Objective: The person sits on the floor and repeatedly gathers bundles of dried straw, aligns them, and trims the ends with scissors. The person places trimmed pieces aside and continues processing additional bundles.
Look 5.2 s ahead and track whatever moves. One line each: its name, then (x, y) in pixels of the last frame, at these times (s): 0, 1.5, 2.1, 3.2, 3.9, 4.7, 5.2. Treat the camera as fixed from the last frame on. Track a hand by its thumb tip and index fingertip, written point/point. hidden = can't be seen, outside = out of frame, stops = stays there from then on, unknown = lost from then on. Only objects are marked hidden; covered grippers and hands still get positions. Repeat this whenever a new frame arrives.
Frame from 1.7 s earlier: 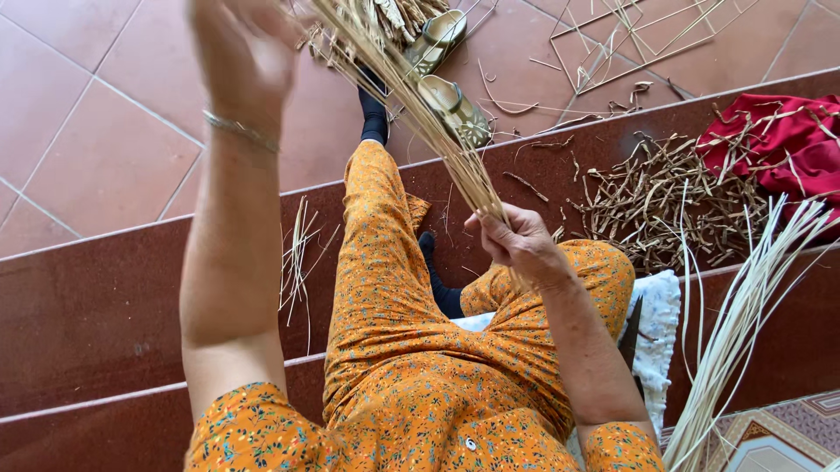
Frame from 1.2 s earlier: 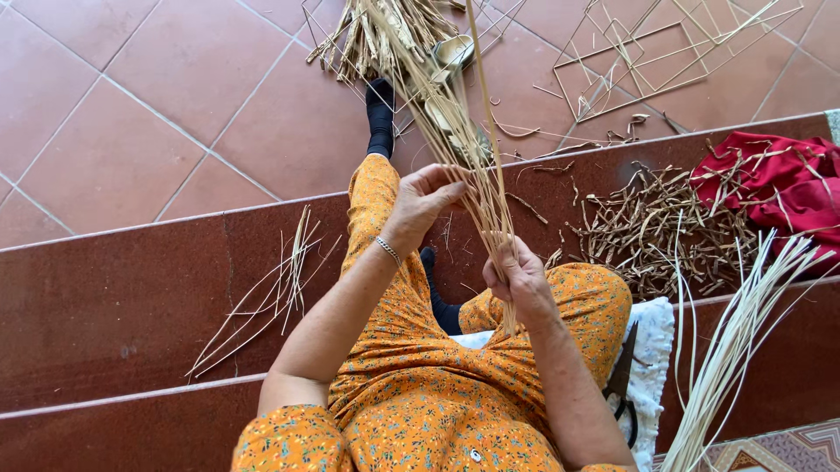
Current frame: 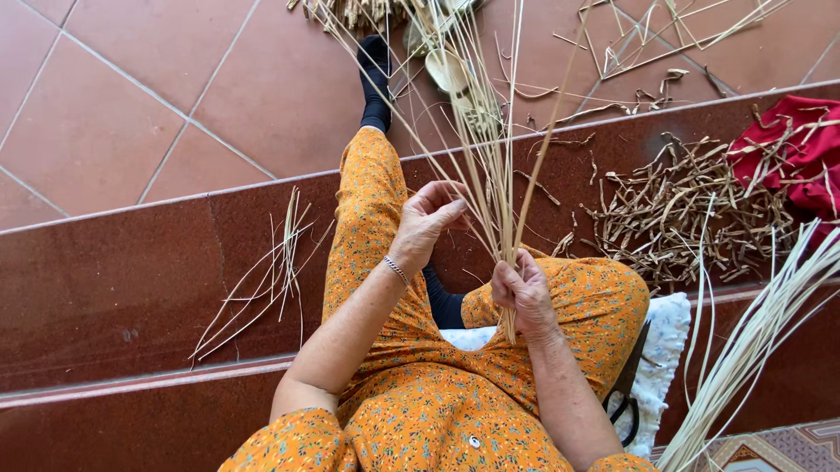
bundle of tan straw strips: (483, 111) (474, 92) (504, 95) (488, 105) (471, 107) (504, 107) (495, 114)
left hand: (463, 203)/(465, 189) (509, 180)/(497, 181) (496, 224)/(482, 210) (445, 167)/(446, 167) (431, 165)/(438, 161) (470, 188)/(467, 183) (485, 205)/(485, 199)
right hand: (503, 262)/(500, 261) (525, 242)/(483, 239) (512, 232)/(499, 216) (490, 255)/(489, 251) (485, 263)/(484, 256) (506, 235)/(494, 240) (493, 239)/(489, 237)

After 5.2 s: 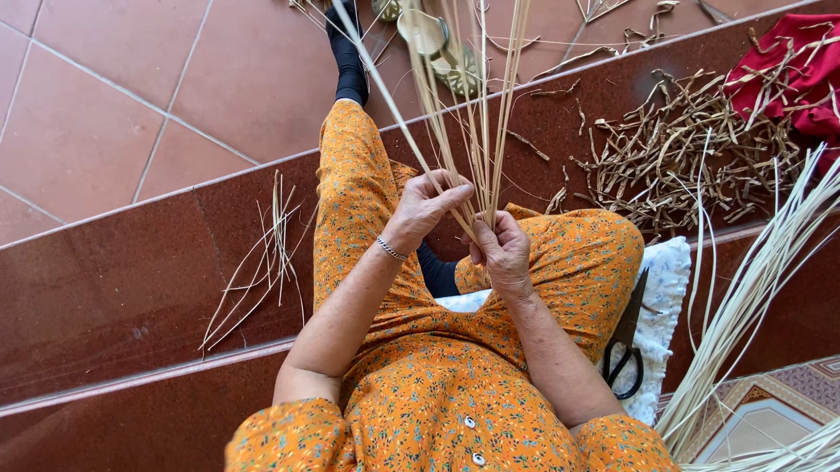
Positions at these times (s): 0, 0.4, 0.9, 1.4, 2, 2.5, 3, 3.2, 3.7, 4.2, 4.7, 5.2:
bundle of tan straw strips: (466, 92) (475, 99) (469, 74) (413, 60) (479, 58) (525, 92) (626, 93) (743, 118) outside hidden hidden hidden
thick bundle of pale straw strips: (801, 454) (801, 454) (801, 454) (801, 454) (801, 454) (801, 454) (801, 454) (801, 454) (801, 454) (801, 454) outside outside
left hand: (466, 188)/(468, 182) (456, 181)/(462, 175) (465, 175)/(467, 156) (454, 162)/(471, 177) (524, 146)/(531, 163) (588, 171)/(585, 199) (615, 224)/(628, 220) (636, 304)/(670, 255) (597, 258)/(616, 241) (573, 223)/(582, 212) (556, 212)/(565, 203) (551, 211)/(563, 202)
right hand: (481, 222)/(477, 220) (495, 211)/(486, 210) (478, 220)/(472, 218) (456, 225)/(442, 222) (476, 233)/(470, 233) (592, 241)/(545, 218) (549, 276)/(561, 256) (623, 310)/(620, 291) (777, 459)/(762, 445) (723, 435)/outside (766, 454)/(805, 460) (655, 307)/(728, 305)

